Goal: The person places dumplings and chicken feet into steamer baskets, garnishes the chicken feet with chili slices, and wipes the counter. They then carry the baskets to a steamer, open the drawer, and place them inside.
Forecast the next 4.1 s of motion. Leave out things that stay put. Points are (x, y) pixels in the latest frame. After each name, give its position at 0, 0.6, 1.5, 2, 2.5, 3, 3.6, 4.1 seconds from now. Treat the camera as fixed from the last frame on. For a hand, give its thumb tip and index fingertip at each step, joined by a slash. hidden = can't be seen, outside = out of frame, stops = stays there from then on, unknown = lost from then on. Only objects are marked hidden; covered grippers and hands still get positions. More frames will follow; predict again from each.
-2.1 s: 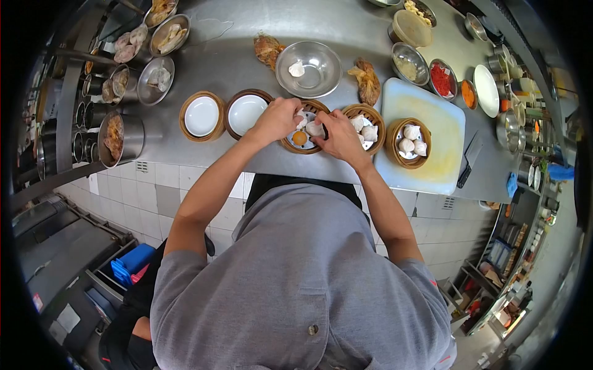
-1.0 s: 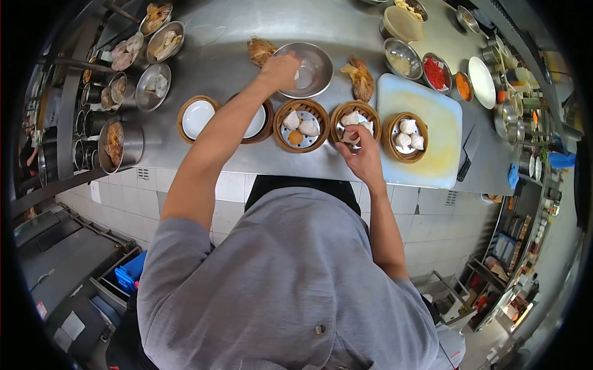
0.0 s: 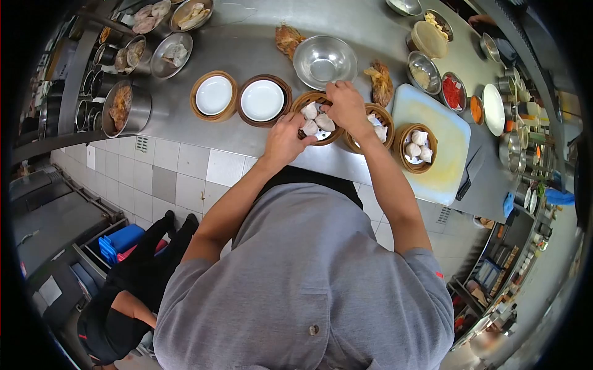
clear plastic bag for chicken feet: (380, 83) (380, 83) (389, 89) (437, 96) (464, 180) (457, 172) (468, 174) (467, 173)
cleaver with black handle: (473, 170) (473, 170) (479, 174) (482, 177) (492, 207) (469, 183) (468, 168) (468, 167)
left hand: (313, 139)/(301, 127) (309, 139)/(300, 126) (384, 85)/(387, 75) (444, 86)/(438, 80) (460, 169)/(457, 167) (449, 168)/(448, 167) stops
right hand: (326, 107)/(332, 96) (328, 103)/(331, 93) (458, 194)/(469, 193) (469, 192)/(470, 189) (479, 221)/(476, 219) (457, 206)/(460, 205) (460, 195)/(463, 196) (462, 196)/(466, 196)

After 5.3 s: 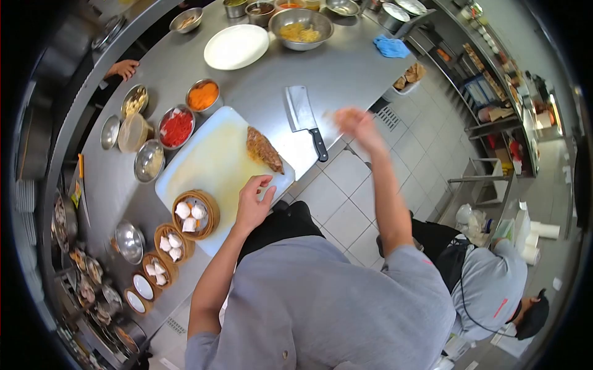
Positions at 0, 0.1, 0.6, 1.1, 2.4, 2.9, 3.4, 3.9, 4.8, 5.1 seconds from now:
clear plastic bag for chicken feet: (264, 150) (264, 150) (264, 150) (262, 153) (136, 292) (138, 296) (141, 292) (138, 296) (135, 299) (132, 291)
knotted plastic bag end: (329, 116) (400, 66) hidden hidden hidden hidden hidden hidden hidden hidden
left hand: (274, 189)/(270, 179) (271, 188)/(268, 178) (242, 178)/(240, 169) (258, 131)/(246, 126) (122, 287)/(123, 281) (137, 301)/(135, 298) (141, 292)/(141, 293) (139, 300)/(130, 295) (129, 298)/(129, 299) (124, 287)/(123, 287)
right hand: (341, 116)/(339, 115) (403, 73)/(399, 70) (330, 149)/(329, 143) (272, 175)/(280, 145) (148, 292)/(135, 281) (142, 284)/(138, 278) (138, 280)/(138, 277) (139, 279)/(137, 279) (133, 285)/(132, 283) (135, 279)/(135, 276)

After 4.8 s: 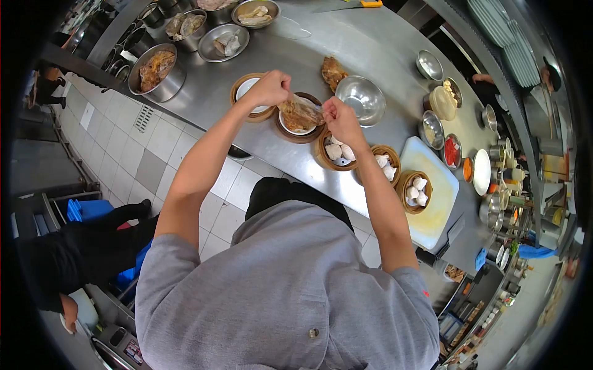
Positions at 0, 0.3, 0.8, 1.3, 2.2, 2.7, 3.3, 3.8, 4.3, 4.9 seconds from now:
clear plastic bag for chicken feet: (300, 113) (303, 103) (301, 104) (324, 101) (319, 93) (320, 99) (349, 93) (441, 196) (464, 278) hidden
left hand: (285, 95)/(282, 94) (296, 85)/(293, 82) (287, 92)/(288, 91) (333, 90)/(331, 89) (283, 121)/(280, 94) (294, 111)/(284, 96) (282, 101)/(278, 88) (339, 119)/(344, 110) (430, 203)/(436, 197) (451, 223)/(457, 217)
right hand: (326, 114)/(327, 111) (326, 113)/(327, 111) (328, 116)/(326, 115) (325, 114)/(324, 112) (327, 116)/(330, 114) (323, 121)/(325, 119) (344, 114)/(344, 103) (428, 208)/(436, 197) (458, 279)/(461, 278) (485, 262)/(486, 266)

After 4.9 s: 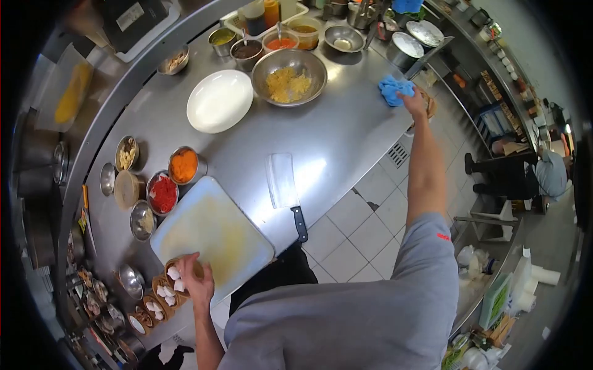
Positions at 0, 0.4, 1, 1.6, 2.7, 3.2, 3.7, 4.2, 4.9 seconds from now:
clear plastic bag for chicken feet: (120, 278) (120, 278) (120, 278) (120, 278) (124, 287) (102, 280) (245, 211) (247, 210) (249, 201)
cleaver with black handle: (284, 189) (284, 189) (284, 189) (284, 189) (284, 189) (284, 189) (266, 195) (238, 222) (224, 222)
blue cloth: (395, 91) (367, 110) (290, 219) (207, 249) (268, 286) (296, 175) (302, 178) stops
left hand: (205, 266)/(197, 256) (296, 239)/(319, 222) (280, 225)/(271, 205) (190, 283)/(185, 278) (124, 282)/(121, 277) (99, 278)/(98, 276) (226, 232)/(224, 235) (220, 233)/(221, 234) (216, 241)/(217, 243)
right hand: (401, 90)/(411, 87) (356, 127)/(366, 111) (288, 225)/(282, 212) (202, 247)/(196, 240) (249, 301)/(256, 294) (277, 210)/(282, 190) (276, 225)/(279, 220) (253, 252)/(257, 246) (239, 253)/(241, 248)

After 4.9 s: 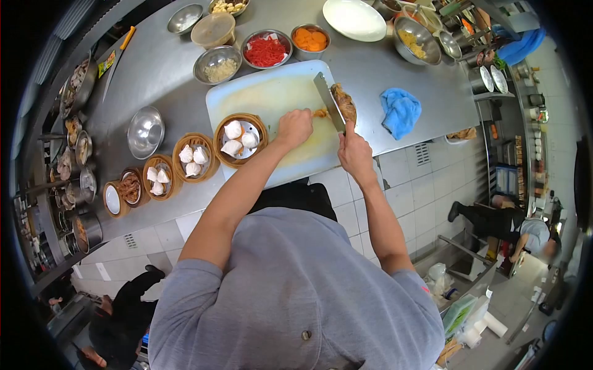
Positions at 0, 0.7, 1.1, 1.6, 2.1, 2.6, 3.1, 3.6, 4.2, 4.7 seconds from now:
clear plastic bag for chicken feet: (344, 105) (369, 101) (369, 101) (369, 101) (369, 101) (371, 104) (373, 107) (349, 103) (130, 181) (115, 203)
cleaver with black handle: (330, 104) (395, 93) (354, 91) stops
knotted plastic bag end: (320, 114) (320, 115) (318, 114) (411, 132) hidden hidden hidden hidden hidden hidden
left hand: (311, 117)/(305, 120) (311, 117)/(305, 120) (310, 118)/(304, 122) (362, 147)/(364, 138) (355, 121)/(355, 111) (376, 92)/(373, 79) (368, 102)/(373, 94) (335, 108)/(341, 92) (120, 203)/(106, 195) (109, 222)/(110, 218)
right hand: (342, 135)/(347, 131) (395, 110)/(394, 111) (363, 113)/(371, 104) (407, 126)/(408, 120) (407, 133)/(409, 126) (373, 115)/(383, 110) (376, 121)/(385, 117) (364, 114)/(375, 106) (134, 181)/(129, 165) (105, 191)/(108, 188)

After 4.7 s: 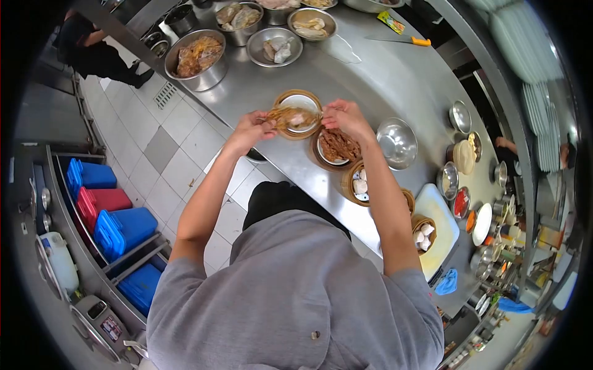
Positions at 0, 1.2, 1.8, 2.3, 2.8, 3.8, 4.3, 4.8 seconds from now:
clear plastic bag for chicken feet: (295, 117) (296, 112) (294, 109) (285, 105) (335, 87) (415, 161) (435, 249) (441, 317)
portion of brown chicken feet: hidden hidden hidden hidden (294, 112) (305, 114) (313, 121) (313, 121)
left hand: (272, 122)/(272, 116) (275, 121)/(276, 115) (271, 121)/(274, 116) (270, 108)/(272, 106) (274, 121)/(271, 118) (301, 113)/(297, 106) (331, 112)/(329, 103) (435, 260)/(439, 256)
right hand: (323, 109)/(323, 110) (325, 111)/(322, 110) (311, 102)/(306, 97) (287, 106)/(284, 95) (341, 87)/(341, 82) (423, 170)/(426, 164) (440, 258)/(444, 254) (443, 320)/(442, 319)

